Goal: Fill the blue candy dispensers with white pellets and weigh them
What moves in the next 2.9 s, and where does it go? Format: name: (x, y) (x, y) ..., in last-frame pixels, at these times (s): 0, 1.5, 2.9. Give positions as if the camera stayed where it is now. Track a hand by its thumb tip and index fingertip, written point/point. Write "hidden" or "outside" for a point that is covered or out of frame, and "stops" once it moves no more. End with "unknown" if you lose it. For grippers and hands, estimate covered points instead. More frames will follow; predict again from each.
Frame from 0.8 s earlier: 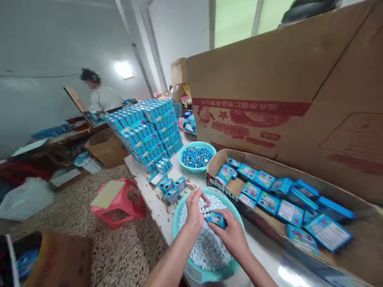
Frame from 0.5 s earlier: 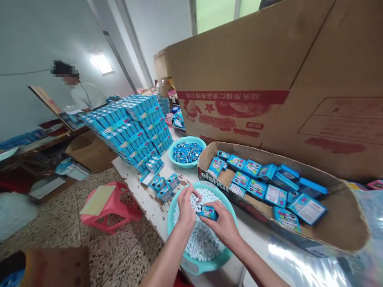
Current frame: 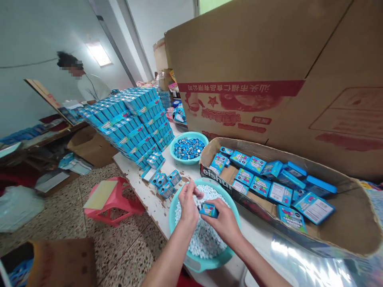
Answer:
blue candy dispenser: (208, 210) (215, 215) (212, 208)
left hand: (191, 178)/(194, 187) (198, 189)/(197, 192) (199, 180)/(199, 189)
right hand: (203, 211)/(203, 202) (211, 218)/(212, 208) (207, 215)/(207, 203)

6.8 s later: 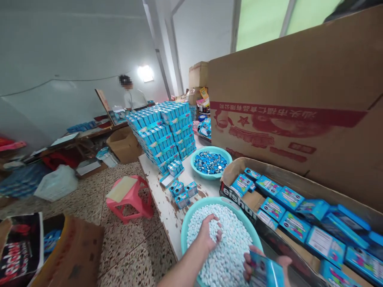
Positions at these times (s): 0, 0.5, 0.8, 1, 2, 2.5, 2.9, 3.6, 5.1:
blue candy dispenser: (245, 242) (235, 238) (235, 233) (236, 235) (237, 229) (245, 230) (250, 238) (238, 239) (237, 230)
left hand: (215, 213)/(216, 218) (222, 201)/(222, 209) (223, 200)/(223, 206) (225, 201)/(224, 205) (226, 199)/(228, 205) (223, 204)/(223, 205) (231, 229)/(228, 228) (225, 202)/(222, 205) (225, 198)/(227, 210)

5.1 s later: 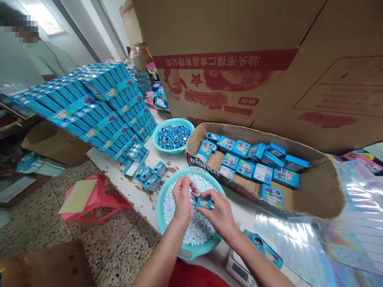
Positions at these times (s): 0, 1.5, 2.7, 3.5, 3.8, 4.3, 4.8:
blue candy dispenser: (265, 250) (265, 250) hidden (150, 196) stops
blue candy dispenser: (202, 202) (298, 240) (266, 254) (211, 209) (213, 209) (260, 237) (263, 249)
left hand: (187, 175)/(191, 185) (203, 197)/(204, 195) unknown
right hand: (198, 205)/(203, 200) (293, 243)/(310, 243) (265, 260)/(275, 247) (207, 214)/(210, 205) (209, 216)/(213, 204) (258, 243)/(264, 235) (272, 275)/(284, 250)

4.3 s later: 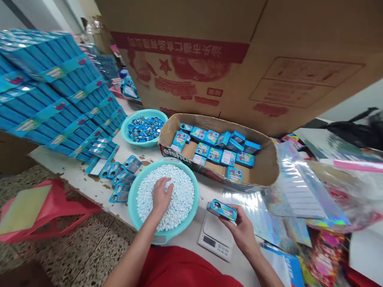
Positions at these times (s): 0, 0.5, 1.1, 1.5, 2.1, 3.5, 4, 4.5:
blue candy dispenser: (222, 210) (226, 220) (226, 220) (226, 221) (190, 196) (142, 157) (141, 161) (141, 161)
blue candy dispenser: (199, 160) (199, 160) (199, 160) (199, 160) (199, 160) hidden (203, 149) (187, 192)
left hand: (172, 184)/(172, 181) (176, 187)/(176, 183) (174, 190)/(175, 187) (172, 196)/(174, 195) (177, 191)/(184, 191) (141, 160)/(141, 156) (172, 178)/(168, 174) (166, 179)/(166, 183)
right hand: (220, 216)/(225, 208) (232, 238)/(241, 217) (233, 238)/(239, 218) (229, 228)/(231, 216) (192, 201)/(192, 193) unknown

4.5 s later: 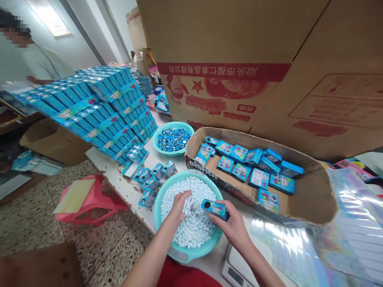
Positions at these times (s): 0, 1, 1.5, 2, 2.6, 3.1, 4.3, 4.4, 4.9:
blue candy dispenser: (214, 209) (200, 208) (199, 206) (199, 208) (207, 205) (215, 207) (200, 207) (201, 204) (202, 203)
left hand: (192, 191)/(191, 195) (187, 182)/(188, 188) (189, 182)/(188, 185) (190, 181)/(191, 184) (179, 179)/(183, 180) (197, 193)/(194, 196) (188, 175)/(186, 182) (188, 175)/(188, 183) (190, 174)/(190, 182)
right hand: (210, 213)/(214, 205) (196, 214)/(197, 203) (196, 211)/(197, 201) (194, 211)/(195, 201) (203, 209)/(205, 199) (212, 211)/(215, 201) (197, 209)/(198, 198) (197, 209)/(198, 198) (198, 206)/(200, 195)

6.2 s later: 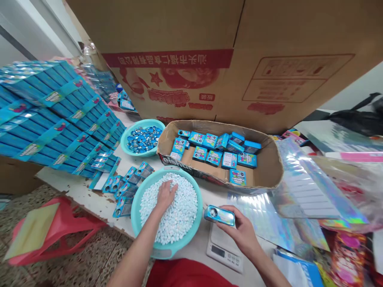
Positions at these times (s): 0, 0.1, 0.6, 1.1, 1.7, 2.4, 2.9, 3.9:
blue candy dispenser: (220, 215) (230, 221) (233, 227) stops
blue candy dispenser: (238, 177) (238, 177) (238, 177) (221, 185) (193, 199) (174, 198) (175, 197) (180, 196)
left hand: (176, 184)/(173, 183) (180, 186)/(176, 184) (180, 188)/(178, 190) (164, 183)/(166, 186) unknown
right hand: (219, 220)/(220, 210) (227, 224)/(229, 216) (239, 171)/(244, 172) unknown

